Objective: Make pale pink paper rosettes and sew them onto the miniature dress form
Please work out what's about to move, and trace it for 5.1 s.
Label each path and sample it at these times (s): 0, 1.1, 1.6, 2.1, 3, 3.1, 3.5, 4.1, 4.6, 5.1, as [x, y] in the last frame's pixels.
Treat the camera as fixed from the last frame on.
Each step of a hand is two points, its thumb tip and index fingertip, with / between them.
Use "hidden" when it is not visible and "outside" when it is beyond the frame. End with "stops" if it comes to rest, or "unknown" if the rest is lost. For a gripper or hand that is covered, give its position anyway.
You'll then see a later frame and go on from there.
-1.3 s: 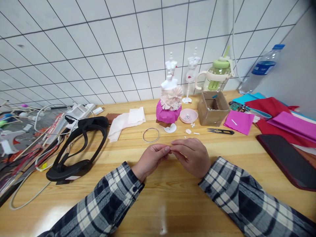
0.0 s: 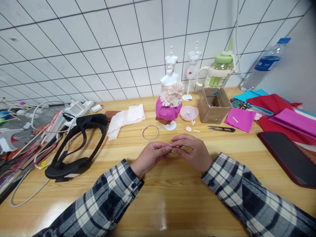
miniature dress form with magenta skirt: [169, 102] [169, 102] [169, 102] [169, 102] hidden hidden hidden [166, 105] [175, 110] [174, 112]
left hand: [171, 149]/[173, 149] [172, 151]/[174, 150] [172, 150]/[176, 149] [171, 150]/[173, 149] [171, 149]/[173, 145] [171, 151]/[174, 145] [171, 147]/[173, 139] [170, 123]/[168, 122] [172, 132]/[173, 132] [174, 131]/[174, 131]
right hand: [173, 148]/[170, 147] [173, 152]/[170, 149] [174, 149]/[172, 149] [172, 150]/[171, 144] [176, 145]/[175, 145] [176, 145]/[175, 145] [179, 141]/[177, 140] [187, 128]/[185, 128] [191, 99]/[189, 100] [186, 105]/[186, 106]

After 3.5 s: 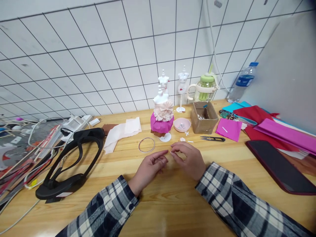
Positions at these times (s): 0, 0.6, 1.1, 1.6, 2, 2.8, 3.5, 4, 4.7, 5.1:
miniature dress form with magenta skirt: hidden [161, 119] [168, 123] [168, 125] [168, 125] [169, 125] [169, 126] [170, 125] [161, 114] [158, 117]
left hand: [166, 159]/[168, 151] [165, 135]/[164, 134] [168, 144]/[168, 144] [170, 143]/[169, 142] [168, 143]/[167, 144] [169, 143]/[167, 143] [168, 143]/[166, 143] [167, 143]/[166, 144] [161, 137]/[163, 139] [162, 138]/[163, 139]
right hand: [173, 152]/[171, 152] [180, 140]/[178, 140] [179, 116]/[178, 117] [175, 121]/[176, 121] [174, 121]/[175, 122] [181, 121]/[178, 123] [179, 120]/[178, 121] [177, 121]/[176, 122] [156, 166]/[155, 164] [164, 147]/[164, 151]

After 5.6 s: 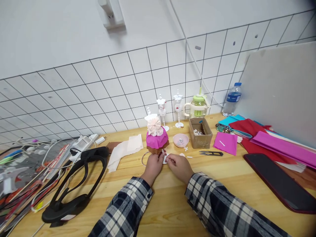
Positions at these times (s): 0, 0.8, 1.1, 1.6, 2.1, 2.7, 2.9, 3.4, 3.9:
miniature dress form with magenta skirt: [156, 134] [156, 136] [152, 133] [157, 131] [159, 133] [163, 132] [164, 132] [161, 136] [161, 126]
left hand: [164, 154]/[165, 157] [162, 155]/[165, 156] [161, 154]/[164, 156] [162, 155]/[165, 158] [165, 158]/[167, 156] [166, 159]/[169, 158] [166, 159]/[170, 158] [163, 157]/[166, 156] [165, 142]/[166, 141]
right hand: [168, 160]/[167, 164] [168, 164]/[167, 169] [168, 164]/[168, 170] [169, 164]/[167, 169] [174, 146]/[175, 147] [165, 137]/[179, 142] [166, 136]/[179, 142] [177, 145]/[186, 152] [178, 175]/[182, 180]

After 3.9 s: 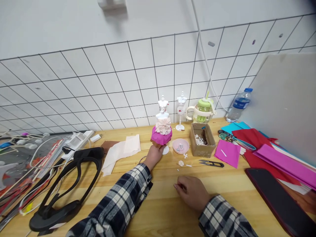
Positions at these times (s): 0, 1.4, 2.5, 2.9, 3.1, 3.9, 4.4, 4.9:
pale pink paper sheet: [121, 150] [127, 160] [137, 211] [145, 205] [149, 209] [152, 206] [146, 175] [147, 173]
black thread snips: [212, 163] [211, 167] [160, 189] [177, 180] [171, 188] [175, 176] [187, 160] [165, 198]
left hand: [164, 145]/[165, 144] [118, 160]/[116, 165] [126, 186]/[124, 192] [123, 204]/[123, 191] [140, 206]/[146, 169] [146, 205]/[149, 201] [144, 182]/[144, 181] [144, 178]/[146, 173]
right hand: [176, 184]/[180, 190] [207, 163]/[210, 165] [150, 203]/[147, 181] [174, 186]/[165, 178] [175, 192]/[161, 183] [171, 182]/[168, 163] [180, 162]/[178, 161] [162, 190]/[163, 200]

